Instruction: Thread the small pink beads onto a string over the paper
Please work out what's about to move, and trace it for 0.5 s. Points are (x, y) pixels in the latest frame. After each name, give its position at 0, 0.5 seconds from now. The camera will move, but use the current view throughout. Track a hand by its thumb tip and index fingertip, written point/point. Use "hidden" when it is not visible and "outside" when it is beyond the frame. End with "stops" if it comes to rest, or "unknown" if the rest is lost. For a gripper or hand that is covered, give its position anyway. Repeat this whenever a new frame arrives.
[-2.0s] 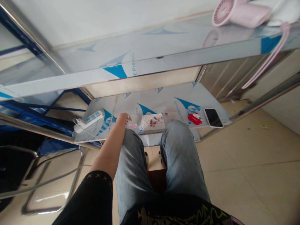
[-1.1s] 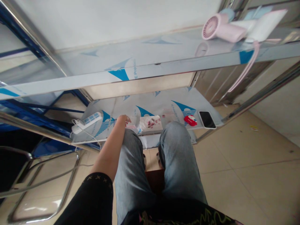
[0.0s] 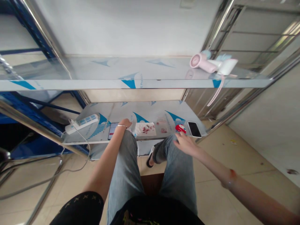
right hand: (175, 142)/(176, 138) (164, 129)/(169, 130)

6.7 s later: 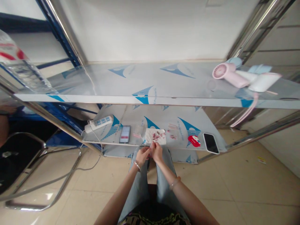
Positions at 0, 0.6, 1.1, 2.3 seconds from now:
thin string with pink beads: (151, 147) (158, 143) (152, 153) (155, 152)
left hand: (150, 148)/(151, 151) (157, 149)/(157, 151) (158, 157)/(154, 161) (155, 152)/(154, 157)
right hand: (153, 143)/(151, 147) (160, 138)/(162, 144) (151, 149)/(153, 156) (156, 150)/(155, 156)

